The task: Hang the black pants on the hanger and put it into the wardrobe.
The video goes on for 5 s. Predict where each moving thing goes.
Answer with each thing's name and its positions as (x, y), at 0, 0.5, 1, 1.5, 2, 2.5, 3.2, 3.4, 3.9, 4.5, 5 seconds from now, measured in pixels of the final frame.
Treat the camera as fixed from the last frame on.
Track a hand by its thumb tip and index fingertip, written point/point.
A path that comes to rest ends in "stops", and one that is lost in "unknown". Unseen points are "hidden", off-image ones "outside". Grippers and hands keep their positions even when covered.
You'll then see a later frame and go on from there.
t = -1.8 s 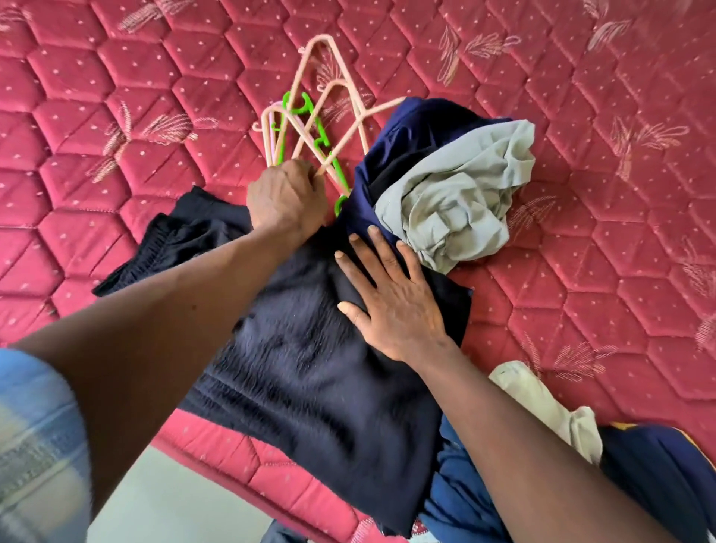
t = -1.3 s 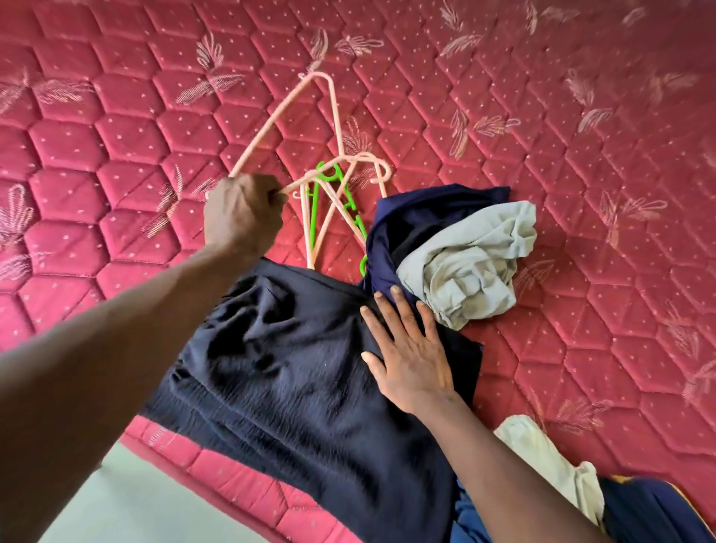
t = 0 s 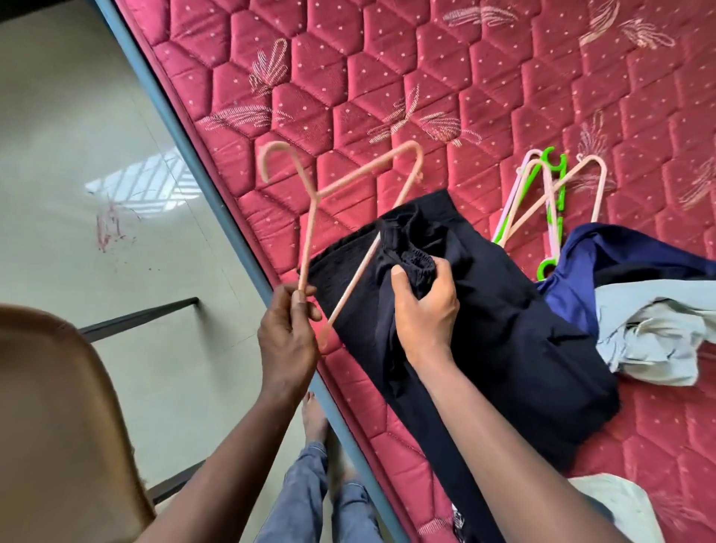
black pants: (487, 330) (484, 337) (464, 332) (447, 344) (474, 360) outside hidden hidden hidden hidden hidden
peach plastic hanger: (341, 218) (443, 283) (497, 322) (558, 456) outside hidden hidden hidden hidden hidden hidden
left hand: (297, 291)/(313, 293) (382, 351)/(379, 350) (416, 275)/(402, 233) (417, 282)/(400, 236) (489, 350)/(461, 301) outside unknown
right hand: (399, 268)/(415, 261) (479, 289)/(423, 284) (495, 336)/(491, 331) (568, 495)/(568, 484) outside unknown

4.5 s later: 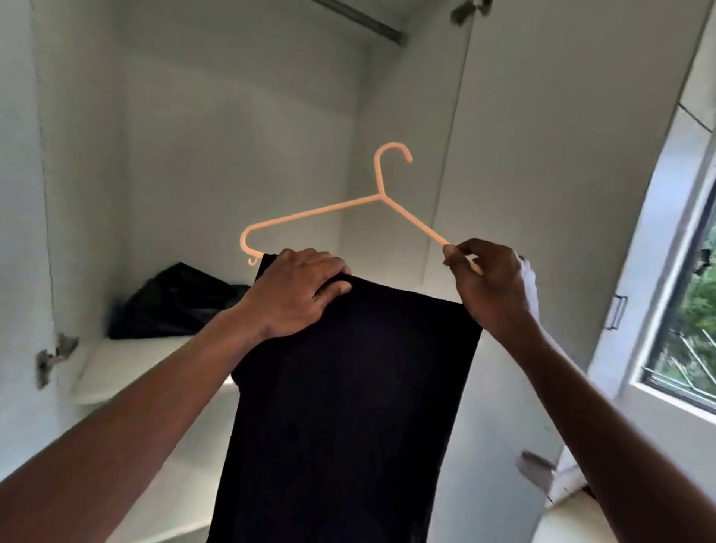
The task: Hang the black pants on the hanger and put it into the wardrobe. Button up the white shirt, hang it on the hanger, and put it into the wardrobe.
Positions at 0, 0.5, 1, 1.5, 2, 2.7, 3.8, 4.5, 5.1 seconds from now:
black pants: (341, 409) (324, 238) (401, 205) (392, 174) (382, 160) (366, 178) hidden hidden hidden
peach plastic hanger: (369, 230) (346, 118) (389, 118) (390, 99) (390, 81) (376, 111) hidden hidden hidden
left hand: (347, 282)/(343, 281) (326, 154)/(319, 158) (401, 138)/(391, 128) (406, 139)/(398, 124) (404, 119)/(395, 101) (404, 145)/(399, 122) outside unknown
right hand: (448, 244)/(450, 260) (400, 131)/(401, 141) (412, 106)/(422, 101) (411, 77)/(416, 68) (416, 61)/(424, 50) (413, 135)/(418, 103) outside unknown

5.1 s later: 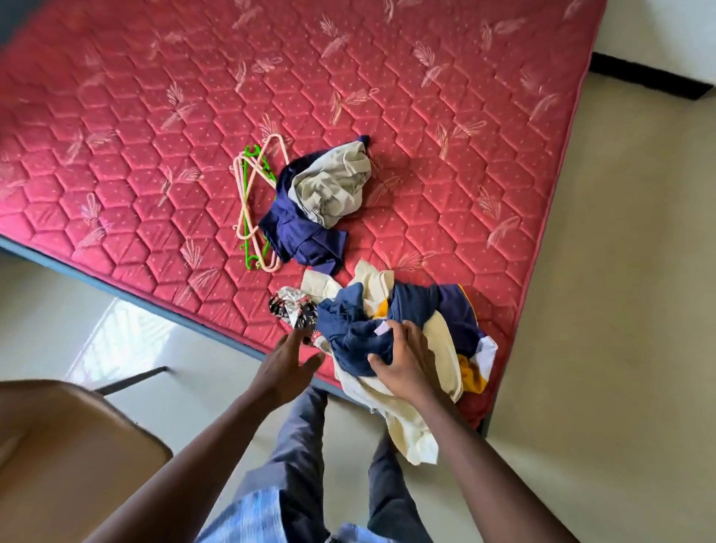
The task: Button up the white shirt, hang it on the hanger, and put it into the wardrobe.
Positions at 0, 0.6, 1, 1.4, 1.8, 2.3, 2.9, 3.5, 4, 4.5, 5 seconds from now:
white button-up shirt: (403, 392) (392, 378) (394, 330) (381, 174) (353, 154) (347, 89) (267, 177) (27, 96) hidden hidden (289, 251)
bundle of blue, yellow and patterned clothes: (386, 319) (388, 326) (395, 295) (388, 225) (432, 196) stops
left hand: (320, 357)/(311, 334) (350, 286)/(344, 279) (376, 229)/(371, 233) (343, 111)/(333, 136) outside outside outside/(238, 25) outside unknown
right hand: (370, 355)/(388, 322) (397, 296)/(392, 284) (415, 240)/(410, 232) (398, 204)/(409, 191) (369, 71)/(376, 94) outside (234, 97)/(256, 70) outside unknown

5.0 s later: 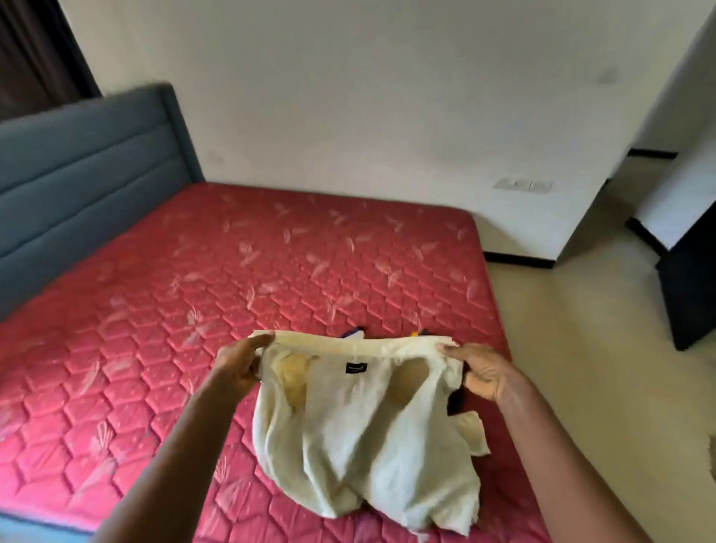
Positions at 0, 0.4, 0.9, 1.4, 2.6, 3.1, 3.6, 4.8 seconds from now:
peach plastic hanger: (282, 376) (282, 376) (282, 376) (282, 376) (225, 363) (250, 379) (342, 379) (380, 396)
white button-up shirt: (364, 431) (360, 455) (350, 476) (362, 463) (362, 463) (362, 463) (347, 474) (349, 474)
left hand: (281, 342)/(274, 348) (284, 295)/(272, 324) (323, 347)/(325, 345) (313, 357)/(305, 353) (208, 383)/(209, 384) (240, 403)/(239, 406) (328, 399)/(327, 395) (329, 368)/(319, 366)
right hand: (437, 360)/(434, 356) (446, 399)/(421, 404) (442, 382)/(440, 382) (350, 400)/(347, 374) (331, 403)/(340, 379) (357, 394)/(361, 375) (421, 392)/(424, 397) (389, 410)/(391, 408)

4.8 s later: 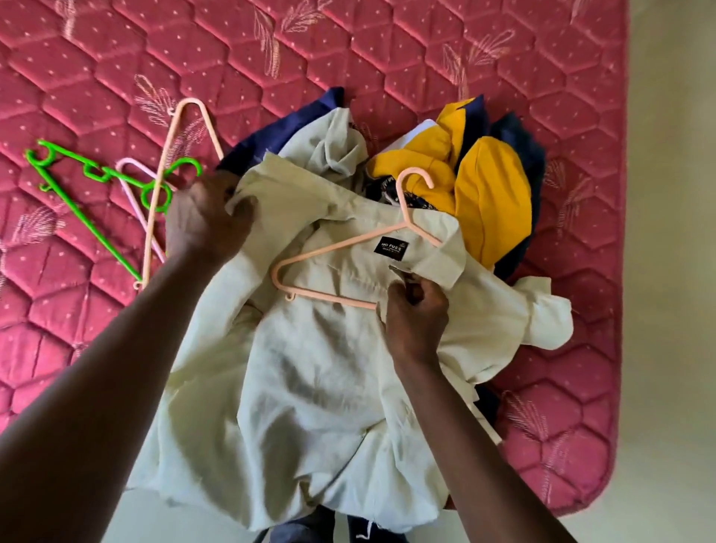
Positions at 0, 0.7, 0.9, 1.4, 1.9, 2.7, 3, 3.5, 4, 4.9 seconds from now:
peach plastic hanger: (380, 257) (401, 240) stops
white button-up shirt: (324, 347) (347, 355) (349, 355) (348, 356) (342, 358) (339, 358) (342, 356) stops
left hand: (260, 200)/(241, 192) (385, 314)/(398, 301) (397, 330)/(395, 310) (407, 332)/(405, 304) (393, 288)/(382, 287) (396, 276)/(389, 288) (405, 278)/(397, 287) (405, 313)/(411, 303) (404, 314)/(412, 306) (409, 317)/(413, 308)
right hand: (396, 285)/(400, 277) (398, 316)/(387, 314) (405, 316)/(402, 313) (425, 294)/(423, 301) (408, 307)/(405, 314) (414, 310)/(405, 323) (418, 307)/(411, 310) (405, 319)/(404, 320) (407, 330)/(410, 327) (418, 322)/(417, 317)

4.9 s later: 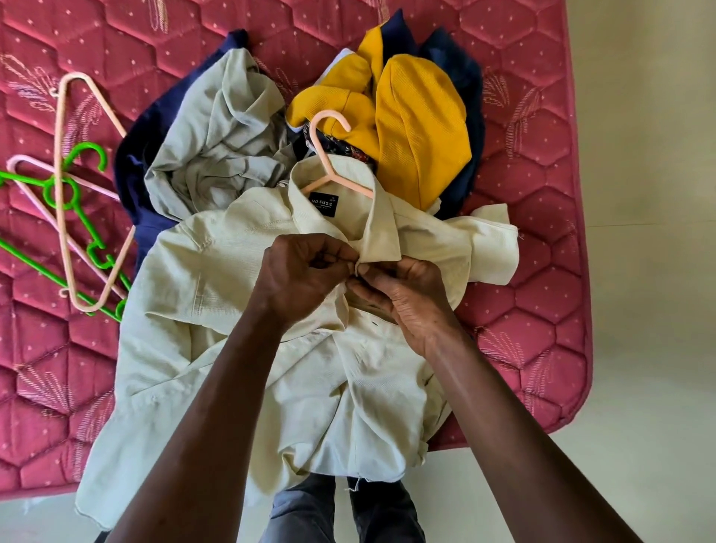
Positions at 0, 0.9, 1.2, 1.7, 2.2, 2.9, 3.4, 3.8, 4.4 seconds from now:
left hand: (351, 269)/(353, 258) (329, 247)/(324, 251) (337, 298)/(319, 288) (275, 288)/(277, 285) (332, 319)/(331, 311) (296, 313)/(297, 305) (341, 327)/(340, 319) (346, 325)/(346, 322) (353, 323)/(353, 316)
right hand: (360, 272)/(359, 267) (351, 256)/(344, 245) (335, 312)/(351, 283) (358, 308)/(352, 313) (357, 341)/(355, 338) (349, 301)/(354, 298) (353, 327)/(350, 326) (359, 332)/(359, 324) (356, 322)/(361, 320)

